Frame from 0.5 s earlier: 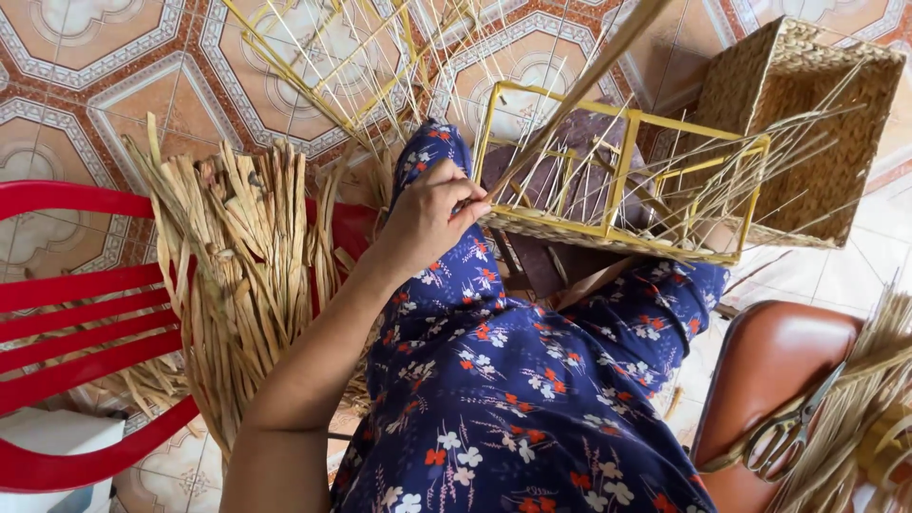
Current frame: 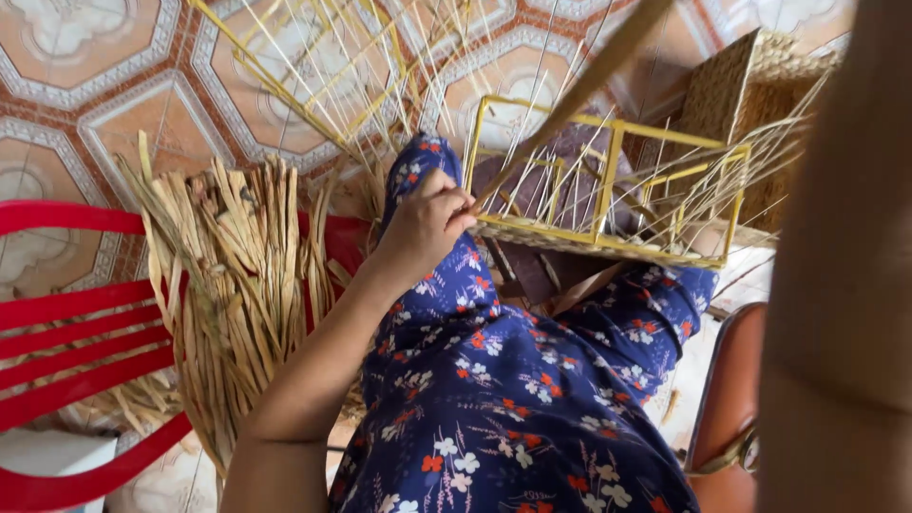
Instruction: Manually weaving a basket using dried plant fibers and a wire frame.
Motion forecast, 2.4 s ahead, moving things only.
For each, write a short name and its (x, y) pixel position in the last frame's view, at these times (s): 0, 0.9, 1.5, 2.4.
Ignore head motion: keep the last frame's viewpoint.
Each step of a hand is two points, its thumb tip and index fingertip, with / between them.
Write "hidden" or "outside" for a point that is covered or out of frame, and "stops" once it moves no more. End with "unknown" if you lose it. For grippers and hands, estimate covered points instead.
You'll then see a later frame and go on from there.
dried plant fiber strip: (581, 91) (543, 271) (537, 270) (554, 269)
right hand: outside/(555, 9) (495, 167)/(491, 163) (497, 163)/(495, 161) (495, 174)/(488, 170)

